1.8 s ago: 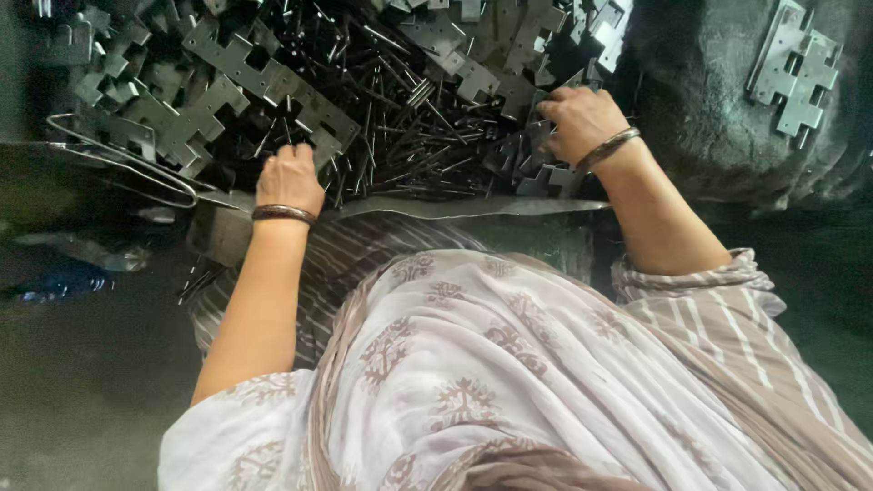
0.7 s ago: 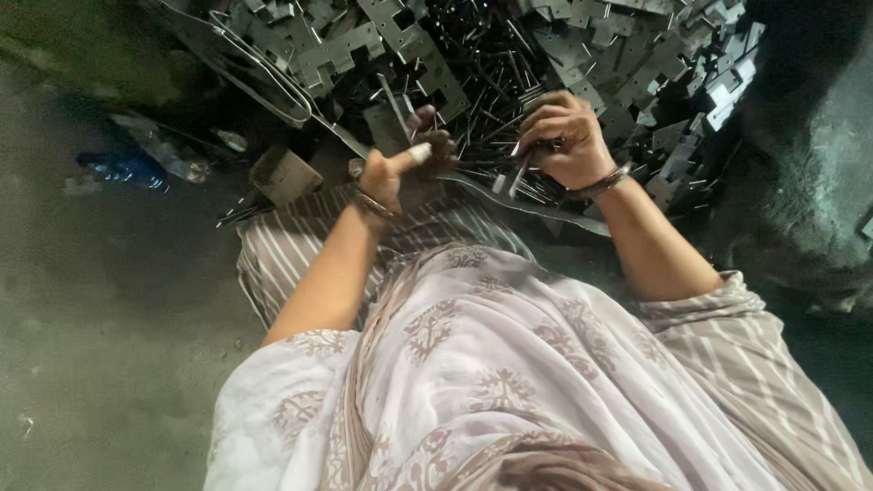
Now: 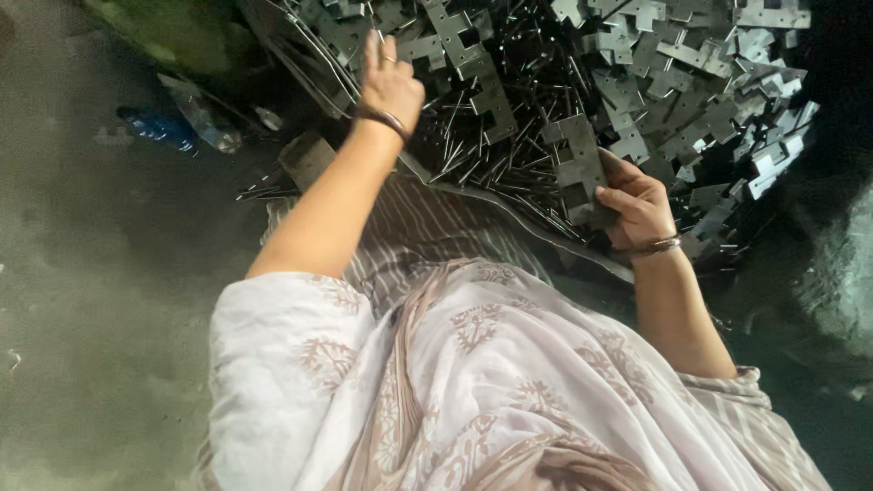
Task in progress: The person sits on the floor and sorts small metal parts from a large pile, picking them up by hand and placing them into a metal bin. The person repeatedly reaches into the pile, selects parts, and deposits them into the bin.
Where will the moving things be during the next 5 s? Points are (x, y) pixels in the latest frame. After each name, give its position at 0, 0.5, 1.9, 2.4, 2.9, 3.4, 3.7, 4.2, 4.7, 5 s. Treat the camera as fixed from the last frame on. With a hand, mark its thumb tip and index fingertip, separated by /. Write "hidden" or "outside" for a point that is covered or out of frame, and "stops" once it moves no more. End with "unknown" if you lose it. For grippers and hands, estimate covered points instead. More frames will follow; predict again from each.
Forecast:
notched metal hinge plate: (576, 164) (649, 159) outside outside outside hidden hidden hidden hidden hidden
notched metal hinge plate: (409, 48) (451, 86) hidden hidden hidden hidden hidden hidden hidden hidden
notched metal hinge plate: hidden hidden (518, 162) (521, 144) (580, 176) (780, 218) outside outside stops
notched metal hinge plate: hidden hidden (798, 170) (699, 168) (608, 199) (788, 228) outside outside stops
notched metal hinge plate: hidden hidden hidden hidden hidden hidden (474, 130) (513, 160) (474, 111) (559, 134)
notched metal hinge plate: hidden hidden hidden hidden hidden hidden hidden hidden (693, 238) (644, 251)
left hand: (401, 91)/(401, 93) (444, 73)/(453, 70) (500, 171)/(502, 171) (517, 133)/(521, 111) (528, 151)/(575, 175) (508, 148)/(492, 90) (471, 133)/(461, 72) (502, 137)/(503, 128) (460, 137)/(469, 84) (540, 152)/(563, 105)
right hand: (599, 189)/(596, 149) (636, 200)/(629, 162) (805, 169)/(797, 163) (641, 199)/(662, 159) (542, 239)/(542, 189) (734, 233)/(748, 203) (870, 298)/outside (710, 257)/(698, 242) (678, 245)/(682, 223) (636, 258)/(638, 236)

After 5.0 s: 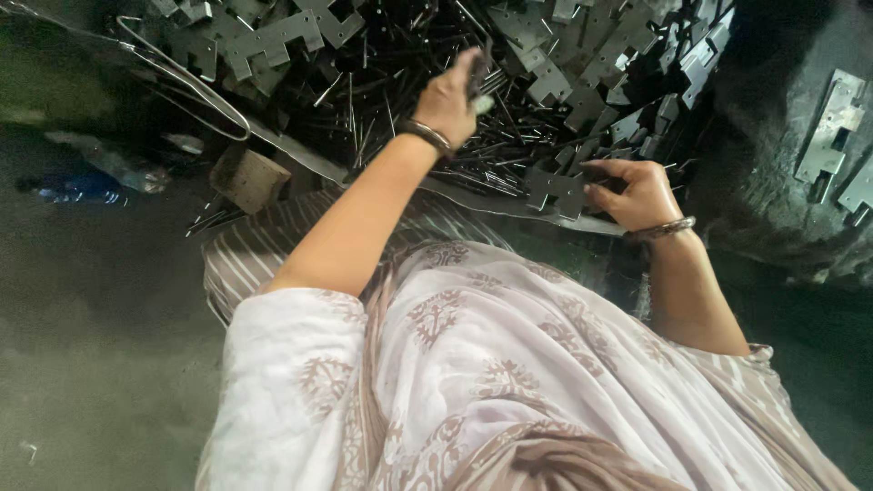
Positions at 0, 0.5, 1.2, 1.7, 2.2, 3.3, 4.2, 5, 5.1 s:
notched metal hinge plate: (477, 79) (460, 94) (491, 93) (871, 159) (846, 133) (846, 133) (846, 133) hidden hidden
notched metal hinge plate: (559, 188) (580, 126) (511, 107) outside (859, 140) (859, 140) (859, 140) hidden hidden
notched metal hinge plate: hidden hidden hidden (274, 38) (422, 44) (491, 138) (508, 137) hidden hidden
notched metal hinge plate: hidden hidden hidden hidden hidden (580, 128) (530, 125) hidden hidden
left hand: (473, 102)/(483, 46) (450, 122)/(467, 100) (501, 122)/(499, 102) (341, 54)/(326, 34) (377, 8)/outside (479, 132)/(486, 129) (491, 159)/(498, 137) (204, 150)/(222, 127) (170, 162)/(185, 139)
right hand: (591, 190)/(589, 167) (577, 173)/(578, 137) (525, 138)/(522, 98) (831, 150)/(861, 112) (599, 164)/(584, 121) (588, 148)/(584, 122) (544, 167)/(542, 121) unknown

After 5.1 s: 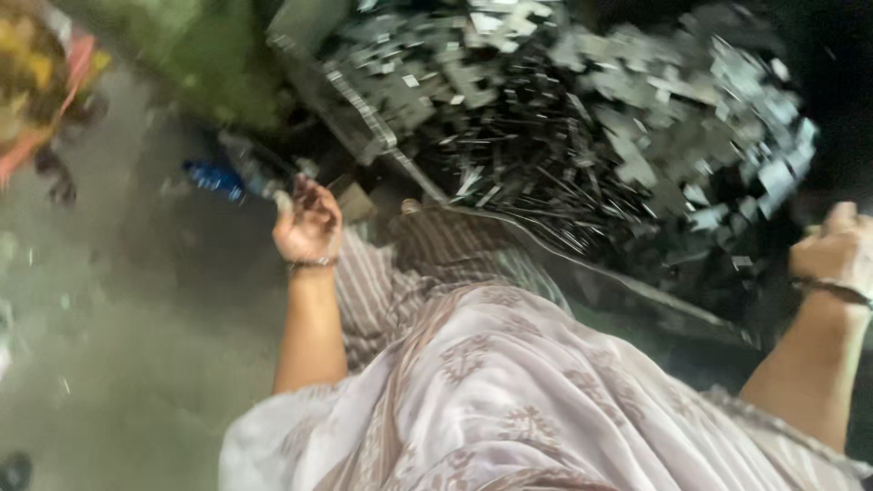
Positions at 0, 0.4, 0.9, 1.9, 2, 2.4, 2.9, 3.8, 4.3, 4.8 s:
bent wire rake tool: (357, 109) (357, 109) (357, 109) (355, 20) (357, 36) (475, 103) (569, 82) (393, 79) (453, 130) (622, 103)
left hand: (282, 194)/(300, 179) (300, 223)/(320, 202) (321, 222)/(338, 197) (340, 215)/(354, 198) (334, 213)/(347, 196) (310, 207)/(323, 189) (316, 204)/(329, 188) (328, 224)/(341, 225) (388, 213)/(355, 182) (299, 136)/(283, 129)
right hand: (815, 242)/(846, 224) (469, 158)/(459, 118) (391, 125)/(370, 86) (413, 62)/(422, 2) (418, 79)/(419, 23) (547, 160)/(547, 94) (590, 153)/(601, 138) (495, 110)/(465, 55) (528, 174)/(522, 120) (623, 150)/(628, 128)

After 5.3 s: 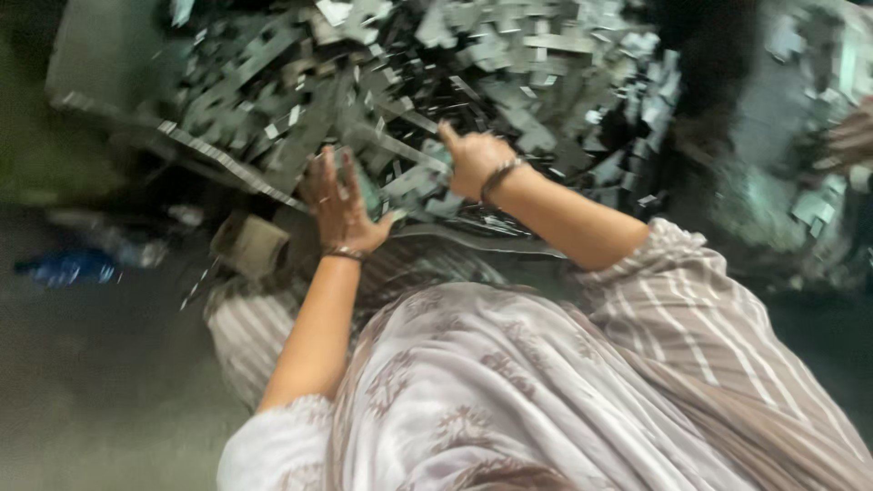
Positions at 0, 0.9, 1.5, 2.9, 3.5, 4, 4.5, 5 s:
bent wire rake tool: (402, 132) (659, 117) (573, 143) (448, 4) (573, 106) (600, 189) (467, 145) (208, 130)
notched metal hinge plate: hidden hidden hidden hidden hidden hidden (317, 188) (314, 145)
left hand: (399, 212)/(344, 144) (394, 213)/(361, 155) (400, 213)/(359, 156) (391, 214)/(356, 157) (379, 215)/(345, 159) (316, 185)/(267, 164) (343, 181)/(315, 168) (340, 156)/(330, 134)
right hand: (453, 175)/(441, 119) (640, 149)/(657, 152) (574, 208)/(590, 177) (499, 65)/(519, 3) (640, 162)/(633, 118) (642, 254)/(652, 196) (521, 193)/(542, 140) (513, 169)/(484, 104)

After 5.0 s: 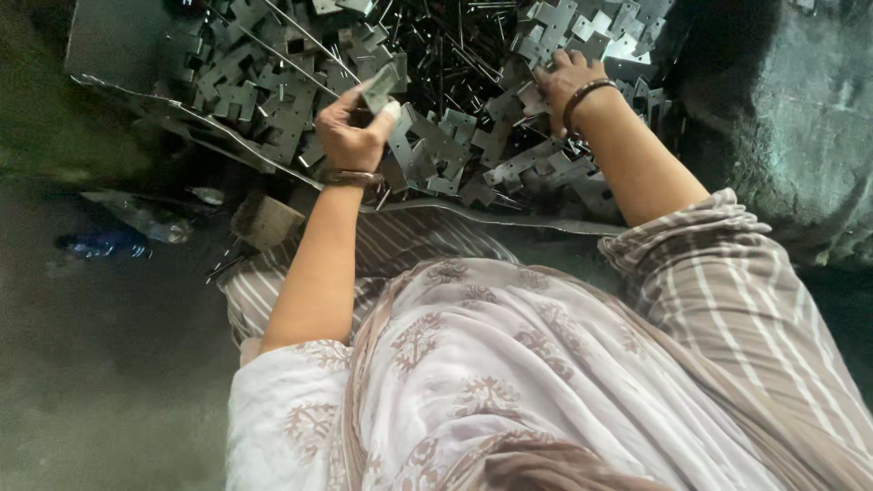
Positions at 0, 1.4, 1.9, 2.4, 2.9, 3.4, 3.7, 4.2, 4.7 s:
notched metal hinge plate: (382, 85) (379, 58) (455, 168) (613, 106) (787, 52) (804, 104) stops
notched metal hinge plate: hidden (650, 81) (552, 129) (615, 112) (800, 51) (821, 104) stops
notched metal hinge plate: hidden hidden hidden hidden (445, 143) (353, 60) (390, 60) (389, 80) (367, 79)
notched metal hinge plate: hidden hidden hidden hidden hidden (536, 87) (584, 109) (548, 105) (537, 81)
left hand: (391, 108)/(382, 85) (383, 55)/(394, 26) (430, 124)/(441, 106) (501, 157)/(495, 113) (442, 140)/(440, 136) (385, 103)/(363, 21) (398, 68)/(399, 52) (407, 72)/(403, 68) (351, 45)/(364, 37)
right hand: (560, 133)/(534, 64) (644, 85)/(654, 61) (543, 131)/(559, 42) (609, 133)/(592, 93) (764, 78)/(793, 35) (569, 99)/(559, 92) (626, 108)/(619, 88) (541, 135)/(547, 79) (554, 99)/(540, 64)

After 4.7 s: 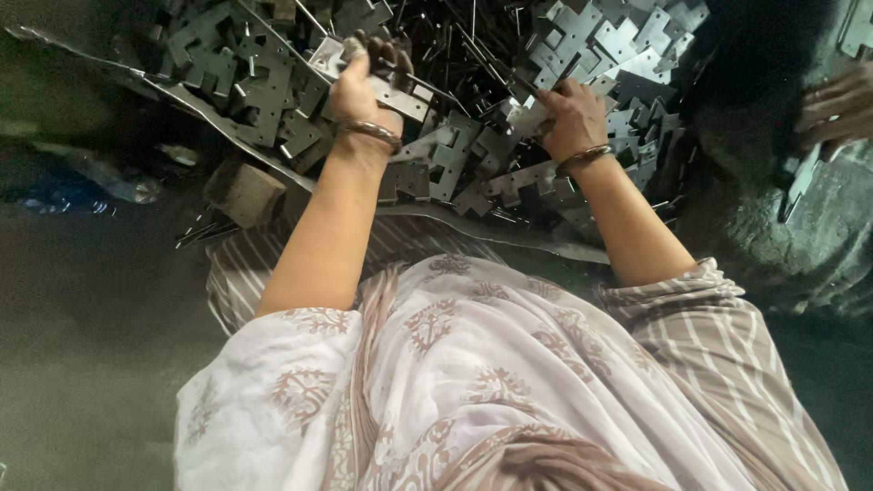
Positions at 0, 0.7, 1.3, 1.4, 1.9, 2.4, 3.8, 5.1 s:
notched metal hinge plate: (371, 79) (446, 163) (680, 104) (786, 112) (776, 151) (776, 151) (776, 151) hidden
notched metal hinge plate: (535, 106) (541, 129) (689, 104) (798, 116) (791, 155) (791, 155) (791, 155) hidden
notched metal hinge plate: hidden hidden (406, 174) (403, 169) (360, 90) (439, 70) (824, 170) (813, 160)
notched metal hinge plate: hidden hidden hidden hidden hidden hidden (449, 168) (420, 89)
left hand: (360, 44)/(373, 39) (447, 159)/(455, 140) (383, 181)/(394, 138) (378, 180)/(386, 145) (394, 98)/(391, 77) (457, 67)/(456, 57) (456, 145)/(467, 111) (432, 81)/(438, 43)
right hand: (548, 126)/(538, 91) (534, 151)/(523, 101) (696, 144)/(694, 122) (780, 138)/(814, 109) (550, 137)/(569, 88) (549, 147)/(534, 110) (815, 176)/outside (592, 106)/(597, 103)

